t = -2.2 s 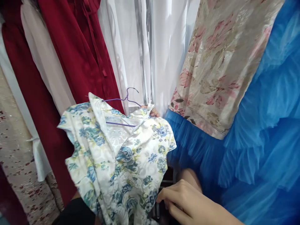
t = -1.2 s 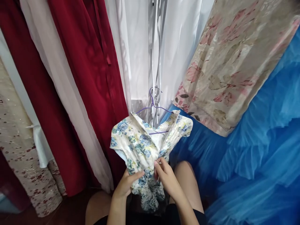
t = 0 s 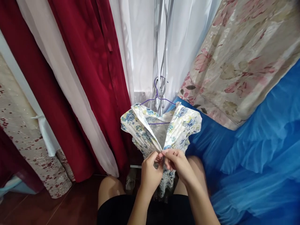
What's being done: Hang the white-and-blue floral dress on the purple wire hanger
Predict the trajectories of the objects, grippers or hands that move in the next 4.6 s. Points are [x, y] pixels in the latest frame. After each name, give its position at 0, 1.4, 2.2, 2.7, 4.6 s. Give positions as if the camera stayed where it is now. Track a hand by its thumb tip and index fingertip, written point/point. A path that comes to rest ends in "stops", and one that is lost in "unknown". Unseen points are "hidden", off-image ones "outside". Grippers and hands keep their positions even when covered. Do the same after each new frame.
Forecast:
white-and-blue floral dress: [157, 141] [158, 140] [154, 133] [157, 150] [196, 180]
left hand: [161, 160]/[162, 163] [158, 112]/[159, 114] [126, 97]/[124, 100] unknown
right hand: [162, 150]/[161, 158] [162, 114]/[162, 122] [159, 129]/[160, 137] [174, 148]/[178, 155] unknown

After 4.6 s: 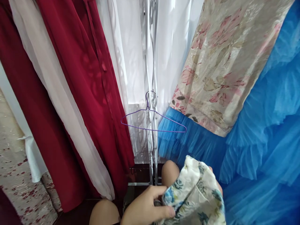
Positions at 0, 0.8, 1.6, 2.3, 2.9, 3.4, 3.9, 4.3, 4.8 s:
white-and-blue floral dress: [195, 197] [142, 204] [182, 190] [148, 171] [151, 154] [152, 155] [152, 161] [155, 158] [113, 200]
purple wire hanger: [151, 119] [151, 119] [151, 119] [151, 119] [151, 119] [151, 119] [152, 114] [135, 112] [103, 149]
left hand: [178, 224]/[178, 210] [144, 183]/[148, 187] [148, 190]/[138, 194] [124, 157]/[131, 157] [114, 145]/[113, 151] [128, 114]/[126, 114] [130, 121]/[127, 126] [126, 115]/[122, 125] [135, 116]/[134, 137]

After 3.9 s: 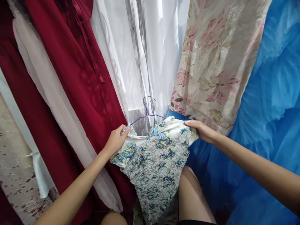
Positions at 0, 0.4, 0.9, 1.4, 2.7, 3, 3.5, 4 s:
white-and-blue floral dress: [156, 166] [157, 163] [117, 210] [152, 166] [155, 171] [158, 156] [159, 155] [160, 159]
purple wire hanger: [148, 120] [130, 121] [100, 161] [162, 112] [157, 123] stops
left hand: [130, 128]/[128, 133] [126, 122]/[123, 132] [133, 123]/[134, 144] [121, 135]/[132, 134] [135, 174]/[125, 168] [166, 177]/[166, 178] [175, 189]/[178, 190] [155, 142]/[155, 133]
right hand: [184, 123]/[183, 125] [164, 122]/[167, 132] [155, 165]/[147, 133] [189, 130]/[191, 116] [165, 172]/[170, 183] [164, 176]/[171, 189] [160, 130]/[163, 137] [162, 131]/[163, 137]

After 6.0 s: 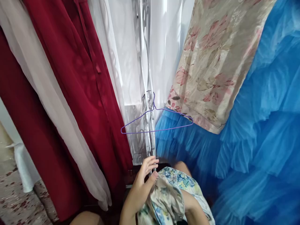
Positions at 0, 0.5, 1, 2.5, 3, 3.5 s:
white-and-blue floral dress: [171, 194] [168, 203] [162, 210] [156, 153] [154, 158] [149, 164]
purple wire hanger: [156, 119] [156, 119] [156, 119] [156, 119] [153, 113] [151, 115]
left hand: [157, 172]/[158, 160] outside/[188, 209] outside [130, 122]/[132, 123] unknown

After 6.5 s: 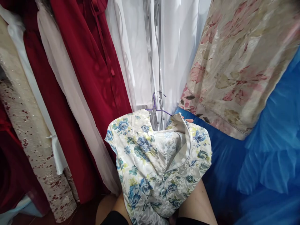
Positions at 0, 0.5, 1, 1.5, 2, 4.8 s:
white-and-blue floral dress: hidden hidden [151, 162] [151, 158] [156, 157] [160, 160]

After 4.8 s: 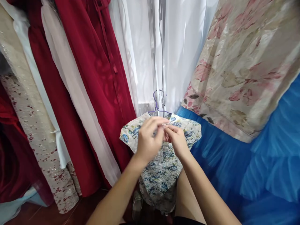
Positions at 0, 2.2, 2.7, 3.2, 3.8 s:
white-and-blue floral dress: [160, 159] [155, 159] [157, 160] [157, 174] [172, 202]
left hand: [167, 130]/[174, 128] [120, 138]/[123, 136] [127, 138]/[127, 137] [143, 149]/[142, 150] [175, 202]/[172, 184]
right hand: [163, 128]/[160, 133] [166, 123]/[170, 110] [191, 117]/[191, 123] unknown

